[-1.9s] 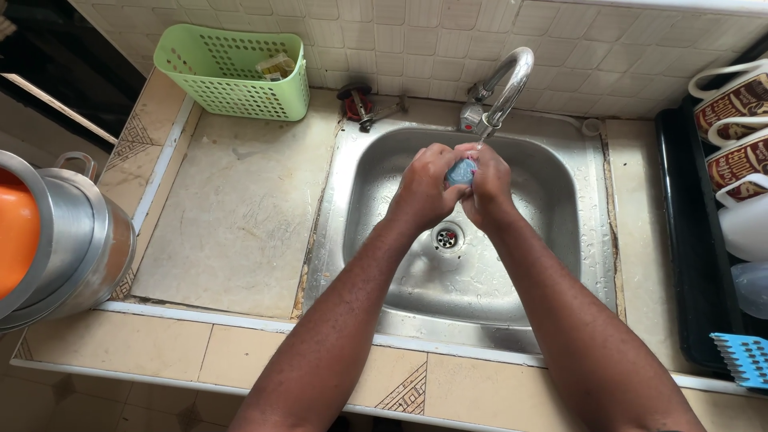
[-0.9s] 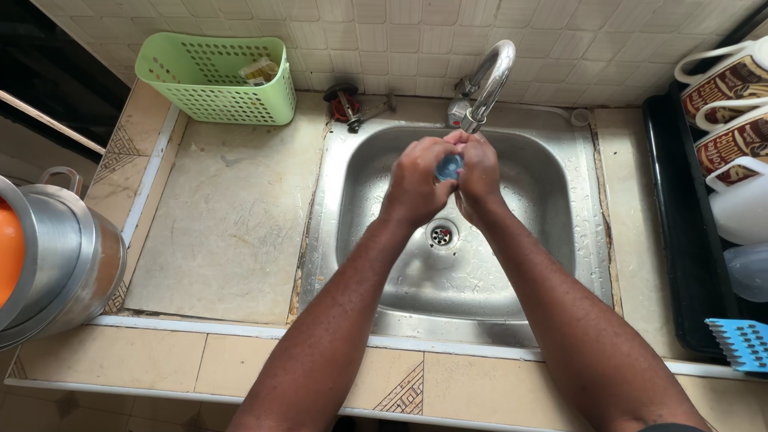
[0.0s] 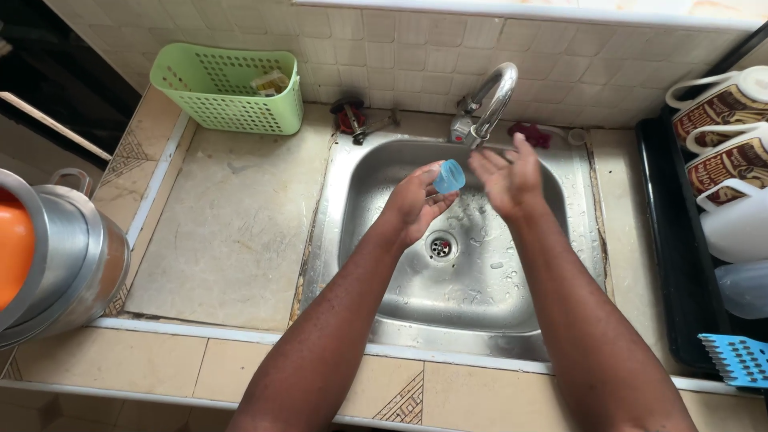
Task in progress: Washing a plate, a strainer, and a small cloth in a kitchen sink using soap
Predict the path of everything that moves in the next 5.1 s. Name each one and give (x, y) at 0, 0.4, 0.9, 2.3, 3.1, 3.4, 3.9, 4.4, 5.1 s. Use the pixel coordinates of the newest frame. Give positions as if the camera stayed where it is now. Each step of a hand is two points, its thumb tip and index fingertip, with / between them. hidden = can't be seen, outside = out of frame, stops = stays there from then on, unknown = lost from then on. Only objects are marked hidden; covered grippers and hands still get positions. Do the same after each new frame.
small blue plastic cap: (449, 176) (446, 178) (439, 175) (438, 199) (437, 202) (436, 200) (437, 190) (435, 185) (436, 177)
left hand: (436, 168)/(443, 163) (429, 172)/(441, 167) (426, 164)/(439, 168) (430, 178)/(433, 183) (434, 177)/(438, 184) (435, 175)/(440, 182) (428, 165)/(440, 177) (425, 165)/(448, 190) (417, 158)/(434, 175)
right hand: (521, 132)/(507, 153) (521, 129)/(472, 126) (451, 158)/(447, 155) (437, 192)/(435, 186) (435, 189)/(437, 187) (439, 183)/(440, 186) (433, 167)/(429, 175) (435, 163)/(431, 176) (441, 172)/(424, 156)

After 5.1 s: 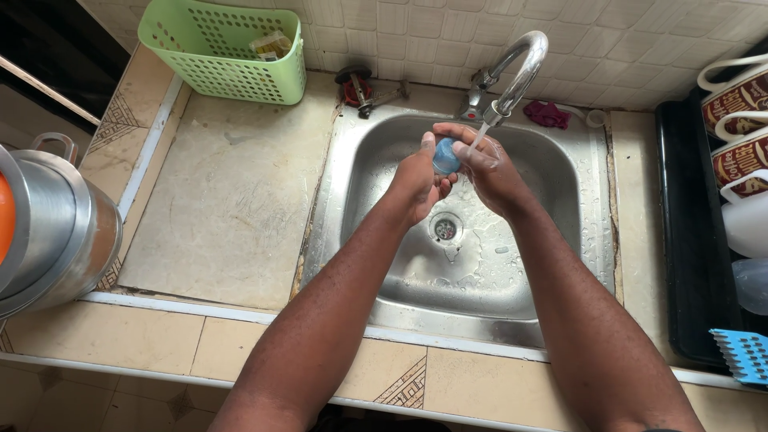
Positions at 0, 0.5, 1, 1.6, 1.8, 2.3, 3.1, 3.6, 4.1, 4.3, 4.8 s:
small blue plastic cap: (446, 156) (453, 158) (450, 161) (449, 180) stops
left hand: (426, 135)/(444, 153) (440, 134)/(451, 146) (459, 167)/(450, 156) (438, 148)/(440, 148) (440, 149)/(441, 150) (444, 149)/(444, 155) stops
right hand: (453, 151)/(435, 133) (463, 145)/(447, 123) (454, 145)/(450, 153) (451, 165)/(443, 164) (449, 170)/(441, 169) stops

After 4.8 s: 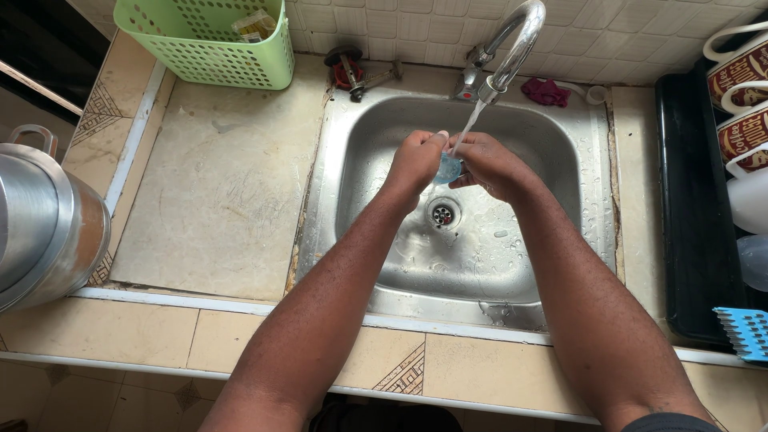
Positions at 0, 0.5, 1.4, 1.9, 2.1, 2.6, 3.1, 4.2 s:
small blue plastic cap: (448, 168) (443, 172) (473, 142) (575, 100) (535, 99) (590, 105) (562, 109) hidden
black plastic drip tray: (694, 210) (694, 210) (694, 210) (694, 210) (694, 210) (694, 210) (694, 210) (678, 189)
right hand: (447, 154)/(438, 152) (428, 158)/(437, 159) (459, 137)/(469, 127) (562, 98)/(577, 109) (539, 89)/(520, 109) (594, 99)/(575, 112) (574, 93)/(564, 109) (666, 219)/(652, 218)

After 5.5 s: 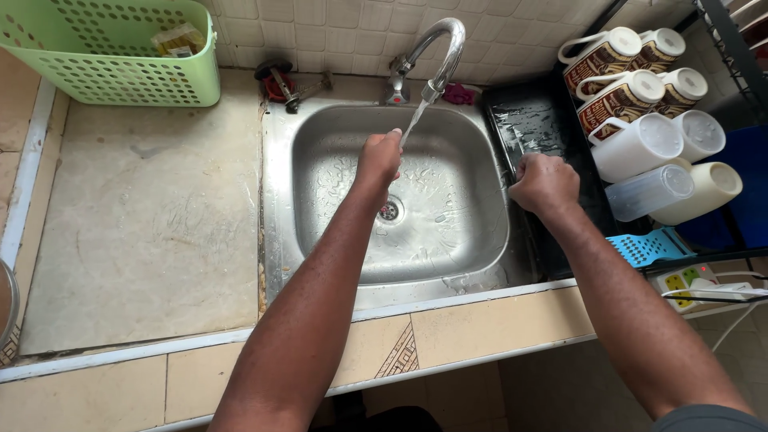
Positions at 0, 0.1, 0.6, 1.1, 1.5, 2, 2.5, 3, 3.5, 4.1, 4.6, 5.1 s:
small blue plastic cap: hidden hidden hidden hidden hidden (596, 228) (659, 213) stops
small magenta cloth: (457, 94) (457, 94) (457, 94) (457, 94) (457, 94) (457, 94) (457, 94) (457, 94) (445, 91) (398, 147) (398, 141) (384, 136)
black plastic drip tray: (542, 168) (558, 166) (562, 167) (562, 162) (576, 155) (585, 157) stops
left hand: (397, 133)/(395, 143) (398, 134)/(394, 143) (399, 135)/(401, 148) (397, 134)/(397, 145) (398, 133)/(396, 141) (398, 131)/(402, 142) (397, 130)/(402, 141) (398, 131)/(400, 142) (394, 127)/(394, 137) (381, 124)/(398, 134) (388, 130)/(387, 133) (370, 127)/(379, 131)
right hand: (525, 184)/(517, 180) (544, 175)/(535, 173) (552, 175)/(542, 173) (557, 175)/(548, 174) (572, 176)/(567, 177) (601, 242)/(592, 208) (585, 227)/(579, 205) (477, 110)/(489, 90) (456, 113)/(462, 110) (399, 141)/(412, 144) (404, 120)/(394, 131) (387, 154)/(381, 127)

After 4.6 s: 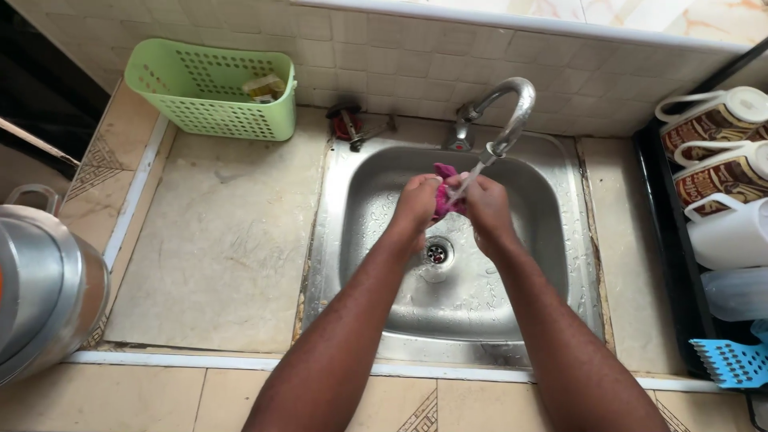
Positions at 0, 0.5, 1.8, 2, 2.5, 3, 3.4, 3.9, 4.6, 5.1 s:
small magenta cloth: (448, 192) (440, 186) (444, 177) (450, 175) (456, 172) (446, 172) (457, 167) (479, 178) (459, 186) (466, 182)
small clear plastic insert: hidden (421, 194) hidden hidden (441, 193) (432, 186) (445, 183) (423, 194) (438, 205) (441, 195)
left hand: (439, 180)/(439, 181) (423, 173)/(432, 177) (411, 157)/(458, 173) (419, 156)/(471, 177) (424, 163)/(459, 172) (413, 152)/(446, 162) (441, 158)/(448, 167) (421, 174)/(433, 183) (435, 183)/(450, 180) (441, 180)/(447, 192)
right hand: (457, 172)/(445, 181) (433, 206)/(431, 179) (430, 198)/(437, 185) (443, 190)/(445, 184) (449, 180)/(453, 184) (435, 197)/(439, 185) (442, 179)/(453, 180) (466, 170)/(479, 166) (437, 204)/(448, 189) (454, 195)/(452, 183)

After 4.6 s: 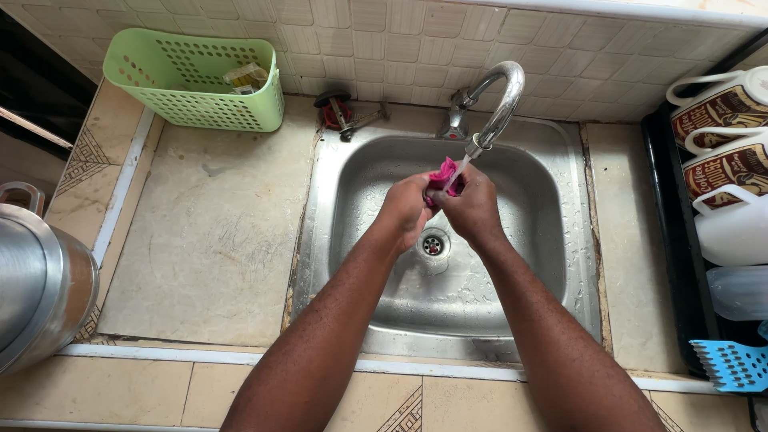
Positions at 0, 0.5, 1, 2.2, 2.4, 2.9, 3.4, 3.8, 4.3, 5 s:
small magenta cloth: (446, 178) (452, 174) (461, 180) (463, 173) (458, 175) (462, 179) (532, 140) (563, 139) stops
small clear plastic insert: (430, 196) (431, 186) (440, 184) (440, 172) (434, 175) (446, 178) (429, 174) (436, 187) (433, 199) (434, 193)
left hand: (426, 173)/(443, 170) (431, 171)/(439, 183) (445, 173)/(446, 166) (436, 177)/(436, 149) (435, 163)/(439, 177) (452, 184)/(453, 168) (423, 168)/(426, 168) (426, 175)/(432, 177) (427, 188)/(433, 191) (434, 179)/(429, 193)
right hand: (428, 196)/(439, 180) (444, 187)/(441, 174) (435, 183)/(443, 187) (447, 181)/(446, 165) (439, 175)/(439, 166) (443, 187)/(446, 187) (524, 136)/(518, 141) (438, 176)/(436, 174) (436, 201)/(435, 195) (436, 193)/(435, 199)

